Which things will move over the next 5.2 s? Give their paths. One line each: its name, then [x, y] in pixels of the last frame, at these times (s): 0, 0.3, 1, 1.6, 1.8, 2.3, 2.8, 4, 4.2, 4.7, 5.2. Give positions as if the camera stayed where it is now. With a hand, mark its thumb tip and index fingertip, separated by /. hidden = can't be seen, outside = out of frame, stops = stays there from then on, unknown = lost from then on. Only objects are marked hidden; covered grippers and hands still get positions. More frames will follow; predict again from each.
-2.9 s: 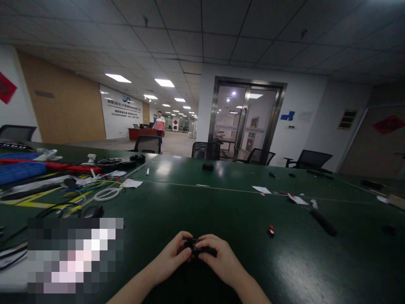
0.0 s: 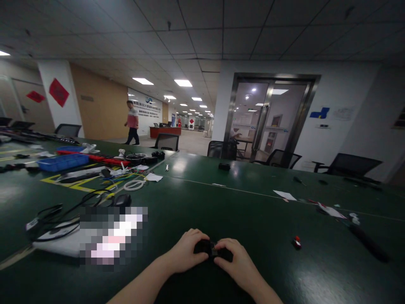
small metallic part: [214, 251] [214, 251] [215, 247] [231, 228] [237, 224] [244, 223] [243, 223] [215, 250] stops
right hand: [216, 261]/[215, 251] [217, 259]/[214, 251] [218, 254]/[215, 246] [230, 232]/[230, 223] [236, 229]/[238, 220] [243, 226]/[244, 220] [241, 227]/[244, 220] [217, 256]/[213, 250] [218, 257]/[214, 250] [218, 258]/[214, 251] [218, 260]/[212, 248]

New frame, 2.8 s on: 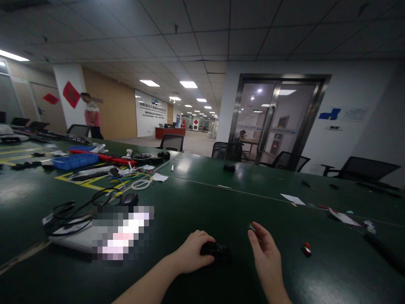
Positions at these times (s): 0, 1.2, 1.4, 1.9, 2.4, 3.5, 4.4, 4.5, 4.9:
small metallic part: [252, 227] [224, 253] [223, 254] [225, 255] [224, 254] stops
right hand: [250, 231]/[253, 224] [226, 259]/[222, 252] [227, 260]/[222, 253] [227, 262]/[222, 253] [227, 264]/[221, 251] [229, 261]/[225, 242] [227, 264]/[224, 250] [225, 263]/[223, 251] [225, 260]/[223, 250]

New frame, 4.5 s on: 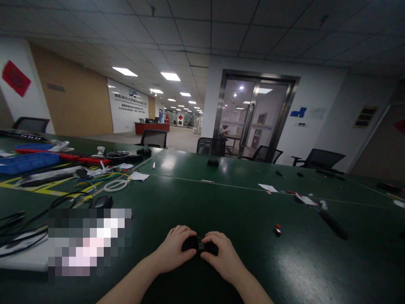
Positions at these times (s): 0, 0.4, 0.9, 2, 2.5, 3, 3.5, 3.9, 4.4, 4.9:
small metallic part: [201, 246] [201, 245] [201, 246] [222, 222] [227, 219] [230, 218] [228, 219] [228, 219] [224, 221] [210, 232]
right hand: [203, 256]/[202, 244] [203, 254]/[201, 244] [203, 252]/[201, 244] [222, 227]/[221, 218] [228, 222]/[229, 213] [230, 222]/[231, 213] [229, 222]/[230, 214] [229, 222]/[229, 214] [223, 226]/[223, 218] [211, 237]/[210, 226]

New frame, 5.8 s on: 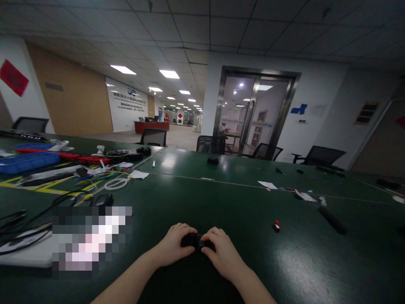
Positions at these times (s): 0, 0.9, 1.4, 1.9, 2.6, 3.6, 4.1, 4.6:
left hand: [192, 251]/[199, 236] [190, 252]/[198, 235] [193, 248]/[197, 227] [193, 248]/[197, 228] [194, 247]/[197, 229] stops
right hand: [204, 249]/[199, 244] [206, 252]/[201, 232] [206, 244]/[201, 229] [205, 246]/[200, 232] [204, 247]/[199, 235] [205, 246]/[199, 233] [202, 246]/[199, 236] [203, 245]/[199, 237]

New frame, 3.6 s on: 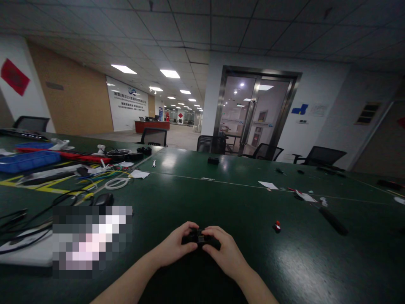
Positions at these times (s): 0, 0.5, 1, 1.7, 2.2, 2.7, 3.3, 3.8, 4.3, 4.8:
small metallic part: [201, 239] [202, 240] [203, 240] [210, 228] [222, 219] [228, 216] [227, 217] [204, 234] [203, 241] [204, 242]
right hand: [206, 247]/[201, 234] [204, 247]/[201, 236] [205, 246]/[201, 237] [212, 233]/[210, 223] [221, 223]/[222, 212] [227, 220]/[229, 210] [225, 221]/[226, 212] [207, 239]/[204, 230] [205, 248]/[202, 239] [207, 251]/[202, 237]

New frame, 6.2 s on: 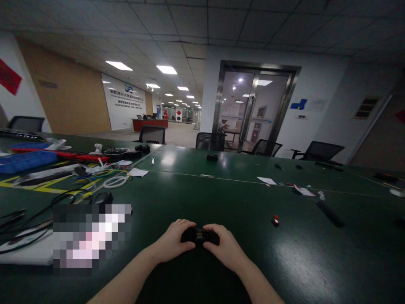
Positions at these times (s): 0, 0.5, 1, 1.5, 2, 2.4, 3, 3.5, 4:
left hand: [193, 246]/[197, 226] [192, 235]/[195, 225] [191, 242]/[196, 226] [191, 247]/[195, 232] stops
right hand: [207, 245]/[203, 229] [206, 243]/[203, 228] [206, 244]/[203, 230] [203, 248]/[200, 236] [203, 250]/[199, 240] stops

